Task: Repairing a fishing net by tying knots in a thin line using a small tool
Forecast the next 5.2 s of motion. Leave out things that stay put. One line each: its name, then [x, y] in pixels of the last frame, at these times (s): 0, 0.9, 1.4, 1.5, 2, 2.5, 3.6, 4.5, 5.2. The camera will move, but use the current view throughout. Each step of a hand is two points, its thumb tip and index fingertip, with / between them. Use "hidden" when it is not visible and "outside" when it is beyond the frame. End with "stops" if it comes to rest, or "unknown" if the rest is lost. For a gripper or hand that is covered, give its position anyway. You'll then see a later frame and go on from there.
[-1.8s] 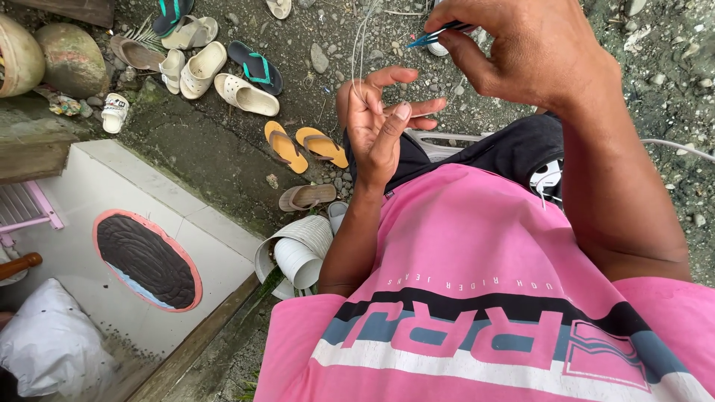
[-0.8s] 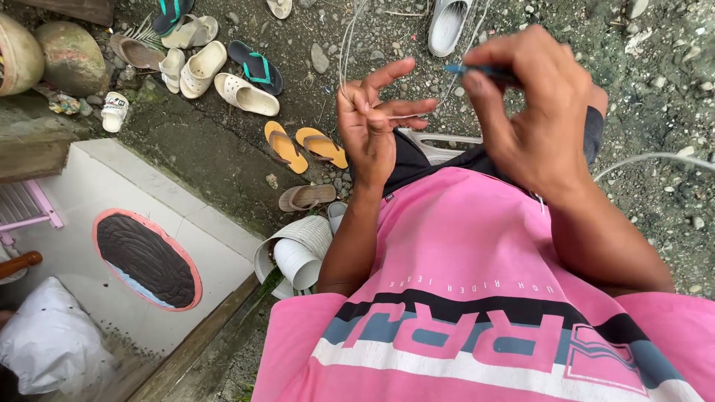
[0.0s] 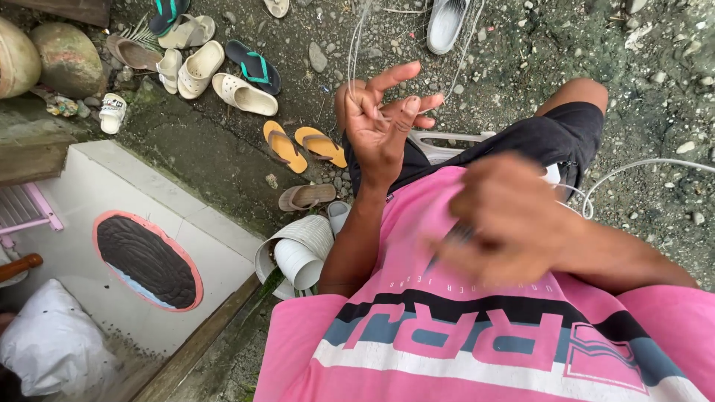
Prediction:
blue netting needle: [449, 243] [380, 183] [431, 153] [493, 116] [557, 95] [547, 111] [541, 109] [514, 105] [376, 270]
clear fishing net line: [354, 89] [362, 82] [365, 76] [377, 78] [505, 82] [486, 119] [456, 118] [436, 120] [394, 115]
left hand: [410, 101]/[376, 113] [394, 98]/[380, 103] [386, 85]/[384, 97] [427, 90]/[393, 98] [462, 53]/[490, 39] [478, 60]/[487, 49] [448, 66]/[449, 72] [423, 79]/[429, 80] [386, 70]/[397, 74]
right hand: [432, 241]/[454, 222] [368, 191]/[367, 128] [401, 159]/[400, 140] [448, 123]/[460, 120] [513, 88]/[509, 86] [499, 100]/[494, 97] [504, 98]/[489, 91] [483, 105]/[470, 99] [373, 226]/[353, 219]

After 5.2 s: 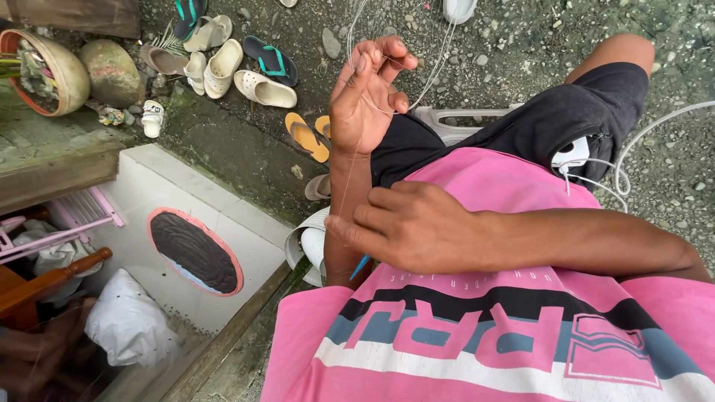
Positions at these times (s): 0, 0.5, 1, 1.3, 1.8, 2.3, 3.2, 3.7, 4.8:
blue netting needle: [361, 266] [315, 274] [351, 265] [445, 103] [439, 146] [446, 160] [448, 158] [350, 303] [434, 92]
clear fishing net line: [380, 106] [366, 103] [368, 110] [376, 111] [392, 90] [400, 95] [399, 101] [365, 100] [375, 98]
left hand: [367, 60]/[379, 63] [352, 57]/[362, 61] [355, 64]/[367, 69] [379, 77]/[390, 80] [404, 79]/[407, 100] [415, 88]/[422, 112] [412, 83]/[417, 107] [411, 97]/[379, 100] [383, 95]/[407, 113]
right hand: [358, 222]/[336, 216] [309, 229]/[294, 219] [332, 219]/[313, 210] [455, 93]/[442, 55] [420, 111]/[418, 105] [437, 131]/[421, 115] [441, 130]/[420, 114] [331, 273]/[320, 252] [421, 91]/[438, 88]

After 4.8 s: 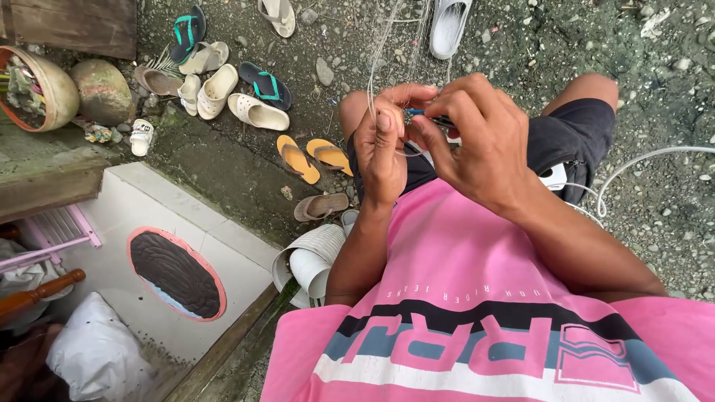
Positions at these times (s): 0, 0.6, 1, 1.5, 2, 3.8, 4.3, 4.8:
blue netting needle: [430, 116] [394, 107] [520, 88] [569, 72] [451, 70] hidden [356, 156] [381, 181]
clear fishing net line: [375, 121] [373, 106] [356, 114] [357, 119] [348, 135] hidden [329, 122] [358, 140]
small metal nail clipper: hidden hidden hidden hidden hidden hidden [460, 147] [426, 126]
left hand: [383, 118]/[404, 135] [384, 110]/[409, 100] [396, 122]/[380, 130] [388, 107]/[380, 122] [378, 122]/[362, 126] unknown
right hand: [418, 115]/[434, 113] [404, 111]/[395, 97] [492, 133]/[513, 86] [512, 80]/[501, 67] [472, 62]/[453, 60] [465, 184]/[472, 169] [463, 159]/[463, 149] [421, 129]/[429, 122]

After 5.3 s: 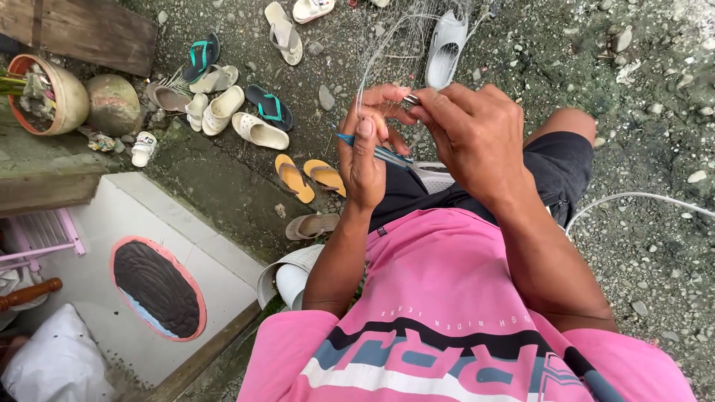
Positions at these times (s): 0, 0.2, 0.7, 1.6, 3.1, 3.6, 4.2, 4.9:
blue netting needle: [378, 151] [378, 151] [380, 145] [381, 148] [484, 54] [443, 37] [395, 81] [431, 91]
clear fishing net line: [360, 103] [361, 103] [361, 99] [366, 106] [327, 78] [322, 83] [362, 97] [370, 105]
small metal nail clipper: [412, 102] [410, 103] [423, 111] [405, 107] hidden hidden hidden hidden
left hand: [366, 122]/[386, 138] [366, 119]/[385, 141] [369, 117]/[389, 131] [371, 120]/[392, 135] [349, 94]/[360, 93] [349, 90]/[337, 102] [384, 106]/[364, 113] [395, 117]/[378, 122]
right hand: [418, 106]/[418, 97] [419, 105]/[417, 102] [426, 113]/[433, 107] [410, 110]/[429, 110] [457, 80]/[448, 73] [459, 40]/[447, 30] [400, 79]/[389, 68] [437, 84]/[437, 87]

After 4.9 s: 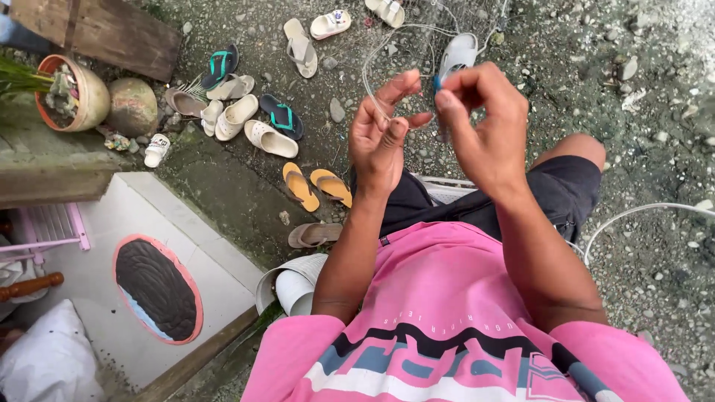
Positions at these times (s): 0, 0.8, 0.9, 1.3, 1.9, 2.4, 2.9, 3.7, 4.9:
blue netting needle: [439, 98] [440, 118] [438, 129] [465, 141] [422, 206] [450, 102] [423, 92] [426, 70] [476, 116]
clear fishing net line: [380, 109] [395, 119] [393, 115] [385, 118] [389, 128] [369, 116] [375, 102] [390, 59] [375, 135]
left hand: [403, 121]/[387, 127] [389, 123]/[396, 132] [411, 122]/[393, 131] [403, 123]/[386, 127] [401, 131]/[389, 133] [387, 111]/[372, 127] [394, 102]/[375, 112] [406, 64]/[387, 74] [391, 140]/[371, 139]
right hand: [445, 91]/[445, 94] [437, 119]/[436, 107] [456, 134]/[445, 116] [451, 141]/[450, 130] [429, 189]/[406, 181] [445, 97]/[441, 83] [427, 78]/[426, 86] [410, 81]/[419, 66] [481, 123]/[466, 81]

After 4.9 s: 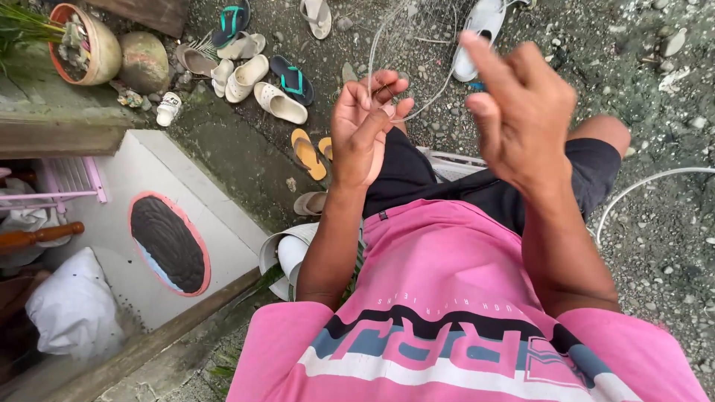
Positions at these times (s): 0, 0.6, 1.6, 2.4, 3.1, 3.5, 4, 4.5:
blue netting needle: [477, 86] [446, 100] [448, 86] [486, 137] [501, 160] [495, 150] [471, 100] [478, 107]
clear fishing net line: [373, 103] [394, 110] [384, 98] [402, 110] [397, 112] [404, 113] [402, 100] [403, 99]
left hand: [390, 109]/[369, 107] [419, 119]/[388, 114] [402, 90]/[381, 102] [428, 111]/[389, 108] [420, 113]/[391, 114] [434, 118]/[397, 110] [422, 96]/[397, 105] [422, 94]/[400, 104]
right hand: [481, 94]/[471, 46] [445, 100]/[447, 89] [436, 88]/[433, 79] [453, 131]/[451, 131] [461, 158]/[452, 148] [459, 154]/[450, 141] [455, 86]/[462, 85] [485, 94]/[481, 98]

